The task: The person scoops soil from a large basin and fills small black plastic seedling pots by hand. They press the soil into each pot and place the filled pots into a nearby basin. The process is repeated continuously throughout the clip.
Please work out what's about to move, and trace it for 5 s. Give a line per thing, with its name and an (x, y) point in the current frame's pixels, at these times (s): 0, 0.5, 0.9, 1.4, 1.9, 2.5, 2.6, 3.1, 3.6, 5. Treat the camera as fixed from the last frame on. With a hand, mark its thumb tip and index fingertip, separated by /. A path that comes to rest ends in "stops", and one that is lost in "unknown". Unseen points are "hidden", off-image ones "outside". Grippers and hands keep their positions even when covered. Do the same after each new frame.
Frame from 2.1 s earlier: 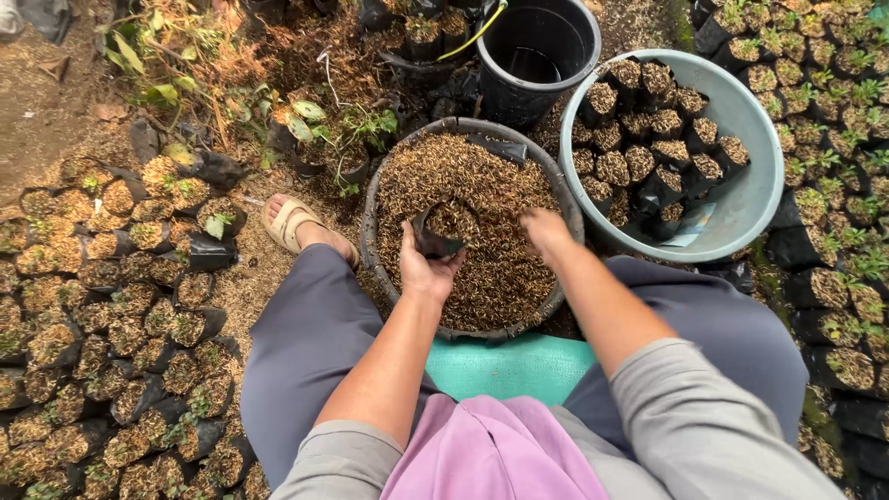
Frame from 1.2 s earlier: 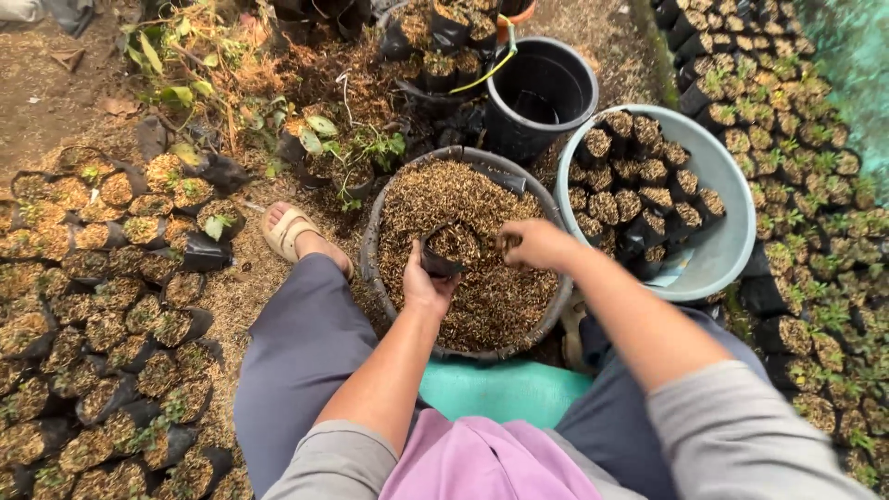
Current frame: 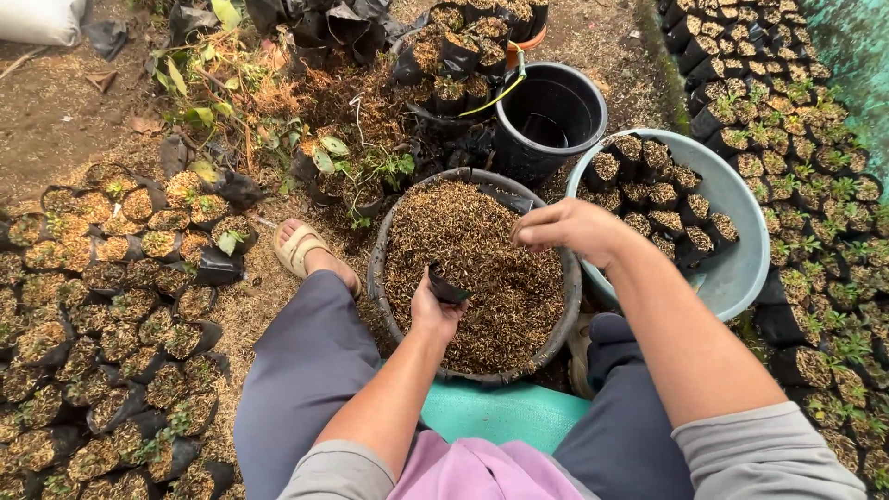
black plastic seedling bag with soil: (454, 275) (475, 287) (476, 289) (455, 276) (464, 280) (471, 278) (475, 278) (486, 249) (488, 238) (667, 257)
left hand: (423, 264)/(445, 274) (455, 267)/(472, 283) (445, 264)/(465, 279) (425, 259)/(443, 279) (442, 260)/(457, 274) (444, 258)/(474, 264) (449, 255)/(475, 261) (461, 235)/(463, 238) (459, 223)/(453, 226) (446, 286)/(443, 283)
right hand: (523, 239)/(514, 232) (491, 270)/(480, 246) (499, 248)/(489, 234) (485, 346)/(475, 324) (490, 271)/(471, 244) (495, 265)/(491, 243) (492, 266)/(488, 243) (493, 307)/(491, 303) (473, 316)/(471, 313) (679, 263)/(673, 253)

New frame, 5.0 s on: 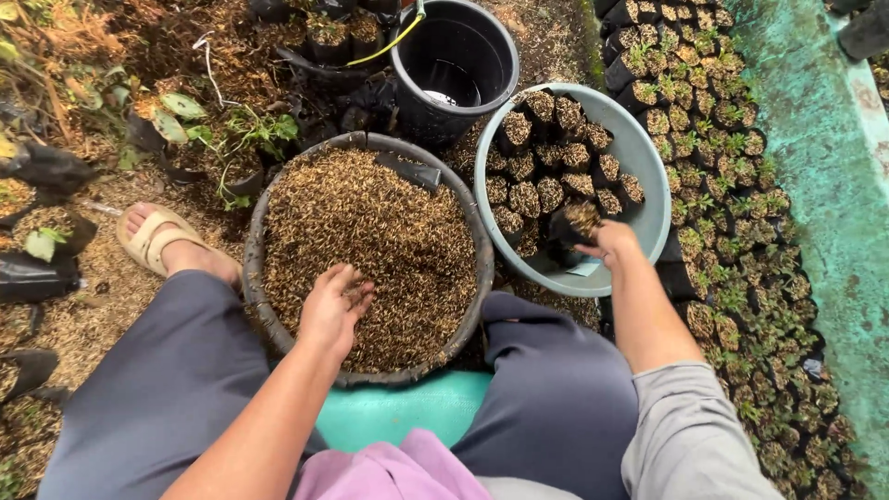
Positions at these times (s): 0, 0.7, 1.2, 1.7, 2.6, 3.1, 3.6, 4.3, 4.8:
black plastic seedling bag with soil: (574, 229) (536, 223) stops
black plastic seedling bag: (410, 171) (410, 171) (410, 171) (410, 171) (403, 166) (440, 193) (400, 247) (395, 268) (403, 279)
flat folded black plastic bag: (410, 171) (410, 171) (410, 171) (410, 171) (406, 165) (446, 187) (409, 240) (405, 264) (412, 272)
left hand: (346, 269)/(344, 263) (358, 269)/(352, 261) (359, 230)/(361, 224) (357, 246)/(362, 239) (386, 237)/(393, 234) (433, 221)/(434, 219) (436, 261)/(412, 239) (403, 265)/(394, 269) (397, 262)/(396, 277)
right hand: (588, 224)/(583, 213) (569, 211)/(582, 205) unknown

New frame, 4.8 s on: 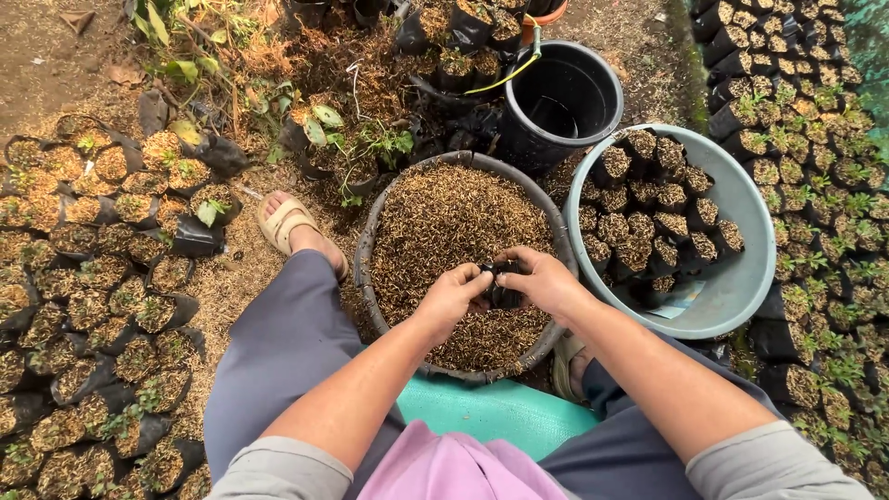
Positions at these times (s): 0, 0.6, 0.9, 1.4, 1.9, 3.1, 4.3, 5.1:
black plastic seedling bag: (500, 286) (476, 284) (455, 262) (469, 268) (474, 302) (470, 319) (458, 286) (458, 270)
flat folded black plastic bag: (504, 283) (498, 268) (528, 251) (536, 220) (542, 239) stops
left hand: (488, 274)/(486, 287) (448, 267)/(444, 277) (425, 253)/(421, 264) (437, 257)/(428, 268) (468, 276)/(461, 278) (451, 311)/(462, 307) (433, 289)/(444, 271) (439, 271)/(445, 256)
right hand: (500, 279)/(496, 265) (510, 268)/(504, 255) (547, 244)/(545, 231) (520, 233)/(511, 221) (484, 292)/(478, 289) (483, 309)/(480, 304) (512, 271)/(510, 245) (483, 319)/(477, 293)

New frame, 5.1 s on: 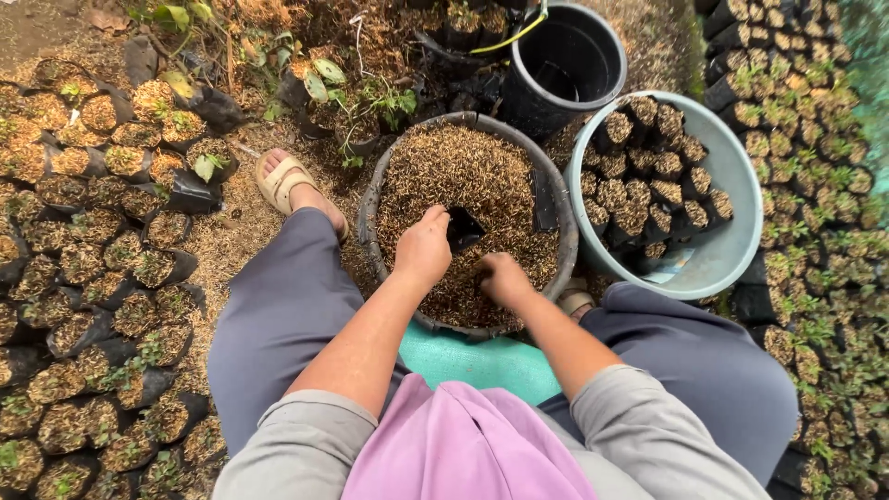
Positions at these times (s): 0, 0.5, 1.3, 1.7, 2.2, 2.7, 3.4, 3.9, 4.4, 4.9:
black plastic seedling bag: (463, 228) (483, 233) (472, 241) (467, 239) (478, 235) (480, 233) (469, 230) (475, 232) (481, 228) (491, 239)
left hand: (440, 232)/(446, 217) (457, 248)/(463, 231) (446, 250)/(448, 218) (442, 250)/(445, 218) (455, 250)/(458, 218) (464, 254)/(464, 219) (453, 235)/(445, 202) (456, 237)/(449, 205) (463, 244)/(461, 209) (473, 252)/(486, 211)
right hand: (480, 282)/(475, 257) (490, 214)/(486, 202) (475, 274)/(507, 249) (475, 300)/(465, 280) (489, 218)/(491, 201) (477, 243)/(485, 201) (428, 312)/(431, 272) (498, 247)/(499, 230) (494, 214)/(495, 186) (502, 250)/(495, 217)

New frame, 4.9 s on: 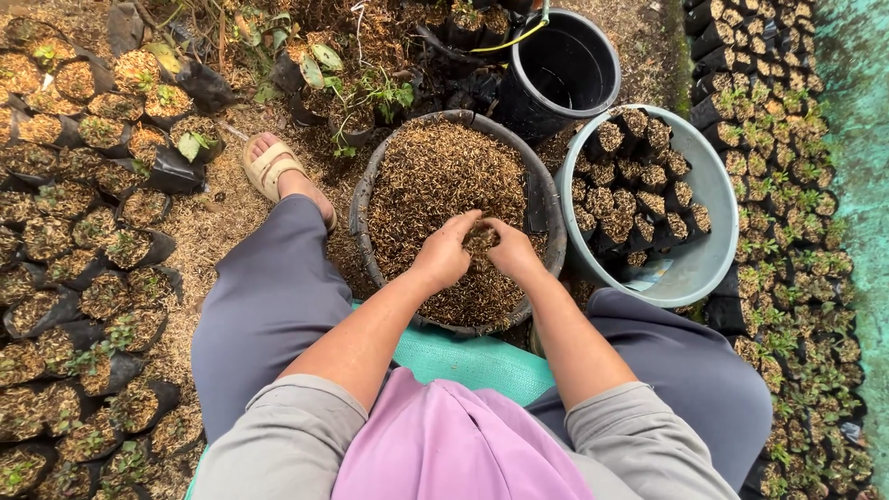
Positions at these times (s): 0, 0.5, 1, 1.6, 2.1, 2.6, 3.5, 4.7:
black plastic seedling bag: (479, 239) (469, 235) (455, 237) (455, 239) (461, 231) (478, 227) (457, 203) (453, 220)
left hand: (461, 250)/(476, 210) (469, 223)/(459, 214) (445, 218)/(428, 199) (439, 221)/(429, 207) (441, 214)/(448, 205) (434, 196)/(466, 212) (424, 199)/(438, 190) (436, 193)/(439, 190)
right hand: (489, 250)/(484, 217) (486, 220)/(480, 200) (444, 293)/(475, 264) (488, 248)/(487, 233) (485, 216)/(487, 192) (506, 220)/(501, 200) (463, 223)/(468, 206) (455, 296)/(447, 289)

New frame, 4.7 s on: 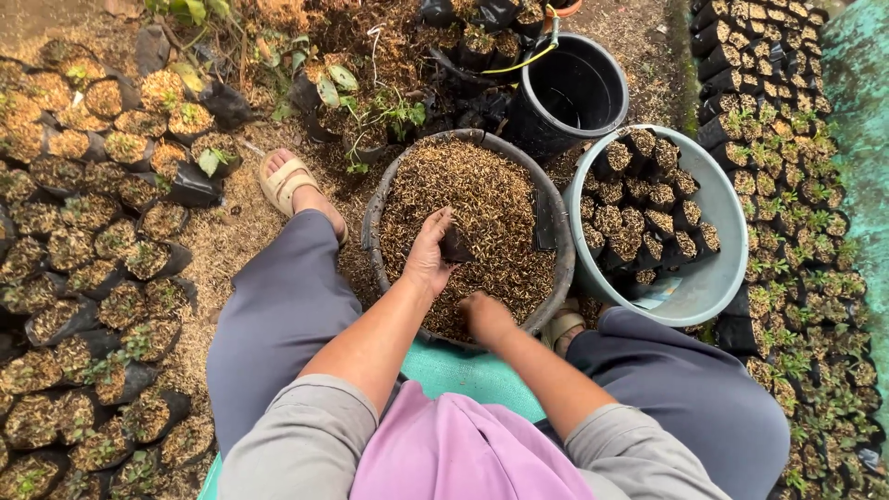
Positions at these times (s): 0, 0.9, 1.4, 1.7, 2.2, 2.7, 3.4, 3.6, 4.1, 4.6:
black plastic seedling bag: (463, 236) (449, 237) (447, 250) (450, 260) (488, 248) (661, 266) (646, 270) (649, 269) hidden hidden
left hand: (447, 209)/(450, 206) (430, 205)/(441, 210) (431, 215)/(451, 221) (426, 233)/(445, 236) (431, 244)/(448, 246) (447, 266)/(449, 268) (438, 285)/(440, 289) (438, 282)/(439, 287) (466, 272)/(464, 276) (482, 246)/(465, 237)
right hand: (463, 311)/(455, 304) (750, 241)/(766, 216) (737, 398)/(770, 392) (531, 279)/(555, 222) (482, 272)/(489, 212) (642, 273)/(680, 237) (595, 291)/(629, 282) (598, 295)/(621, 293) (550, 217)/(536, 184) (560, 219)/(552, 207)

